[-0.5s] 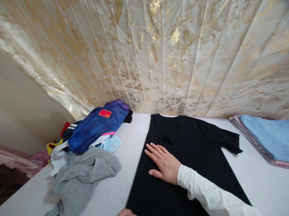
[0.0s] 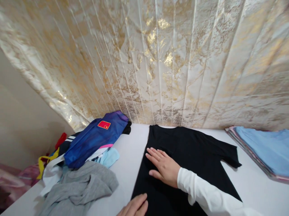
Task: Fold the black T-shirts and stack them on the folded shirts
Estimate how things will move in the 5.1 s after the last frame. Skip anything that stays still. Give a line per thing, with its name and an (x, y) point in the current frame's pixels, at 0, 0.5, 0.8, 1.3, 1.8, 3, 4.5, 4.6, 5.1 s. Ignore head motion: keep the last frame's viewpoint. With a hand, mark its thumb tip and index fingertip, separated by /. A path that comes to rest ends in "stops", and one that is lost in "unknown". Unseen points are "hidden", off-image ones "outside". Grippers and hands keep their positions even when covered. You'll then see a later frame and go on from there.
black T-shirt: (183, 163) (183, 163) (183, 163) (167, 155) (164, 155) (174, 153) (176, 155) stops
right hand: (149, 172)/(146, 154) (158, 144)/(158, 135) (156, 129)/(155, 126) (150, 126)/(153, 126) (149, 126)/(150, 125) (175, 134)/(173, 133) (181, 135)/(179, 135) (181, 134)/(179, 134) (174, 138)/(168, 133)

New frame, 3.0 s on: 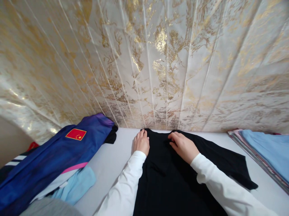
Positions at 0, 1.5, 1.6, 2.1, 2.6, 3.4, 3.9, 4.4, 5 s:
black T-shirt: (172, 180) (174, 180) (175, 182) (174, 186) (175, 188) (173, 183) (175, 181) stops
left hand: (147, 138)/(148, 132) (159, 176)/(162, 175) (159, 176)/(162, 175) (149, 151)/(156, 147) (150, 160)/(155, 157) (147, 159)/(154, 159) (159, 147)/(156, 137) (155, 138)/(154, 131) (151, 139)/(150, 131)
right hand: (172, 144)/(168, 142) (179, 145)/(176, 144) (179, 144)/(176, 143) (170, 151)/(163, 144) (161, 165)/(159, 147) (165, 156)/(162, 142) (166, 155)/(167, 139) (175, 148)/(178, 135) (181, 146)/(183, 136)

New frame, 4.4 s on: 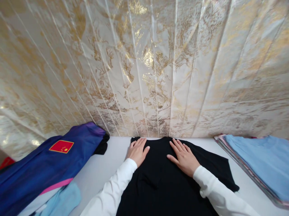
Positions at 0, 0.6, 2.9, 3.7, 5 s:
black T-shirt: (167, 187) (167, 187) (155, 186) (159, 180) (158, 190)
left hand: (148, 147)/(146, 139) (144, 147)/(142, 139) (175, 211)/(174, 197) (150, 145)/(149, 144) (147, 153)/(145, 152)
right hand: (166, 156)/(170, 142) (173, 153)/(175, 142) (177, 137)/(170, 133) (173, 138)/(171, 139) (163, 157)/(160, 154)

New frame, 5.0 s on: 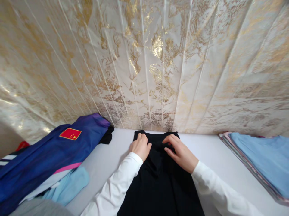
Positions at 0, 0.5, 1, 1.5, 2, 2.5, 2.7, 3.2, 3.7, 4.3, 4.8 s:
black T-shirt: (160, 178) (161, 178) (156, 177) (150, 174) (153, 174) (155, 175) (155, 176) (155, 175) (154, 177) (163, 175) (160, 170)
left hand: (150, 145)/(149, 143) (155, 165)/(156, 164) (143, 160)/(147, 153) (144, 147)/(148, 146) (148, 148)/(150, 144) (141, 147)/(146, 144) (141, 147)/(146, 144) (146, 143)/(146, 146) (145, 145)/(146, 140) (156, 175)/(156, 177) (150, 139)/(150, 142)
right hand: (166, 149)/(163, 146) (175, 172)/(164, 155) (173, 175)/(160, 153) (160, 174)/(157, 172) (165, 164)/(163, 166) (173, 173)/(164, 157) (174, 174)/(163, 159) (172, 175)/(161, 167) (162, 168)/(153, 164) (165, 158)/(163, 145) (175, 142)/(169, 131)

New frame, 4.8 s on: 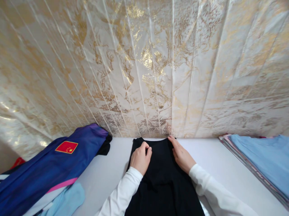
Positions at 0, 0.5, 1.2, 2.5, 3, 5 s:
black T-shirt: (159, 183) (161, 184) (164, 191) (159, 191) stops
left hand: (148, 149)/(149, 152) (158, 157)/(165, 156) (174, 172)/(175, 158) (155, 191)/(153, 183) (155, 199)/(155, 195) outside
right hand: (174, 149)/(167, 138) (180, 139)/(173, 135) (176, 138)/(170, 138) (160, 161)/(165, 146) (159, 162)/(164, 146) outside

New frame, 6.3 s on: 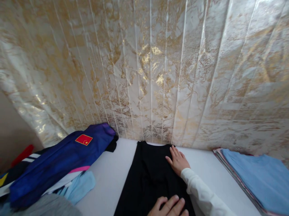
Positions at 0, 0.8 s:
right hand: (166, 156)/(170, 148) (162, 169)/(164, 156)

